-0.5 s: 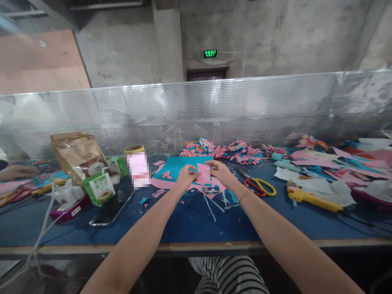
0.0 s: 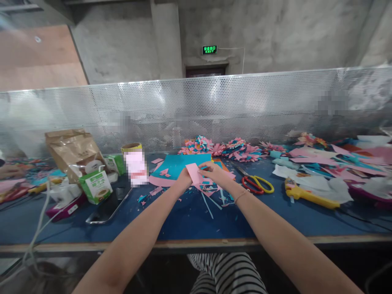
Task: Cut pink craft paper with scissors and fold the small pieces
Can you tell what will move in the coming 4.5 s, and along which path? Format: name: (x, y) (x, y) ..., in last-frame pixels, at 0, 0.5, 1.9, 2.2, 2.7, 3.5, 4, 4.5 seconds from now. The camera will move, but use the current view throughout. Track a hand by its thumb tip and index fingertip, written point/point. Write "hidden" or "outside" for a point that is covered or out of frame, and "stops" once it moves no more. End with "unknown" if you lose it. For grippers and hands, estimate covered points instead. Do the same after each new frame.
right hand: (200, 172)/(197, 167) (197, 174)/(197, 174) (203, 168)/(194, 163) (202, 169)/(193, 165) (203, 164)/(201, 162) (205, 163)/(205, 163) stops

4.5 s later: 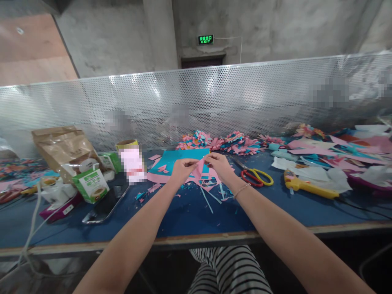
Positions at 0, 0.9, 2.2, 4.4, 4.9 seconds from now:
small pink paper piece: (200, 167) (196, 168) (196, 169) (183, 161) (183, 157)
red and yellow handled scissors: (249, 174) (249, 174) (249, 174) (209, 155) (199, 166)
left hand: (198, 165)/(200, 161) (196, 164)/(197, 160) (196, 165)/(196, 162) (180, 152)/(181, 155) (181, 151)/(181, 155)
right hand: (204, 157)/(204, 160) (197, 165)/(200, 167) (198, 164)/(202, 165) (205, 165)/(206, 157) (198, 172)/(198, 169)

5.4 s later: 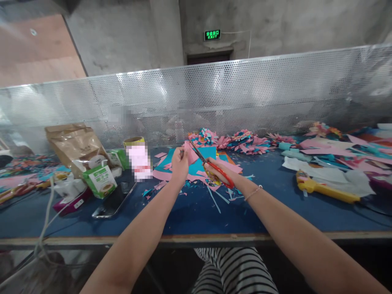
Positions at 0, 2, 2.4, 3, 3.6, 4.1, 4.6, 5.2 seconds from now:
small pink paper piece: (190, 153) (196, 159) (195, 157) (195, 158) (200, 156) (206, 156) (205, 161) (210, 161)
red and yellow handled scissors: (207, 163) (208, 162) (207, 162) (210, 158) (224, 171) (231, 178) stops
left hand: (189, 148)/(189, 153) (194, 151)/(193, 156) (195, 151)/(193, 155) (194, 151)/(193, 157) (199, 156)/(198, 158) (204, 161)/(199, 154) (204, 162)/(201, 164) (207, 164)/(204, 171)
right hand: (204, 167)/(207, 169) (203, 165)/(206, 168) (202, 164)/(205, 169) (205, 162)/(209, 163) (215, 158)/(212, 158) (210, 158)/(211, 152) (211, 160)/(211, 160) (208, 161)/(209, 163)

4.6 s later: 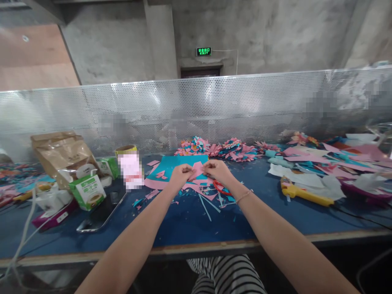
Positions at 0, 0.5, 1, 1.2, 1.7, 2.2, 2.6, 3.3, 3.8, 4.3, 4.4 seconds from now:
small pink paper piece: (197, 170) (202, 169) (197, 166) (194, 166) (185, 160) (179, 156) (184, 156) stops
red and yellow handled scissors: (220, 188) (220, 188) (220, 188) (218, 181) (209, 168) (201, 174) stops
left hand: (196, 170)/(193, 173) (199, 172)/(196, 179) (193, 167)/(191, 174) (192, 168)/(190, 171) (188, 164)/(184, 163) (183, 159)/(180, 161) (186, 160)/(185, 161) (187, 161)/(186, 162) (187, 161)/(184, 165) stops
right hand: (202, 169)/(203, 169) (200, 170)/(201, 172) (211, 172)/(212, 174) (219, 186)/(221, 186) (206, 173)/(213, 175) (199, 176)/(205, 176) stops

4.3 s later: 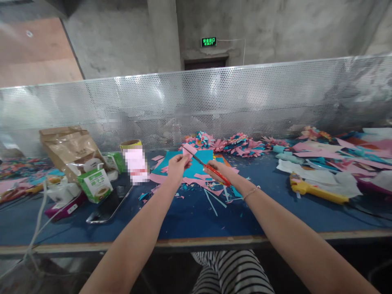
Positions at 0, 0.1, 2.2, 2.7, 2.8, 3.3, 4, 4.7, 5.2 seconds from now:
small pink paper piece: (189, 151) (189, 151) (193, 160) (193, 159) (195, 160) (200, 164) (204, 163) stops
red and yellow handled scissors: (208, 167) (208, 167) (213, 164) (222, 171) (223, 172) (231, 182) stops
left hand: (191, 155)/(188, 160) (191, 155)/(188, 160) (198, 158)/(193, 164) (196, 159)/(194, 161) (197, 160)/(194, 161) (200, 164)/(198, 163) (204, 163)/(203, 164) (206, 169)/(205, 165) (200, 166)/(202, 165)

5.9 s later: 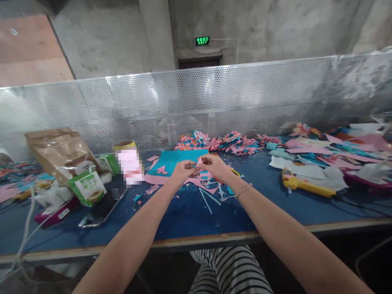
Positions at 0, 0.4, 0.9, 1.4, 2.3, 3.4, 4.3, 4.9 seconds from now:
left hand: (202, 167)/(197, 166) (202, 168)/(198, 168) (202, 169)/(199, 169) (201, 167)/(199, 170) (201, 170)/(198, 174) (196, 163)/(192, 162) (195, 162)/(191, 160) (197, 164)/(193, 163)

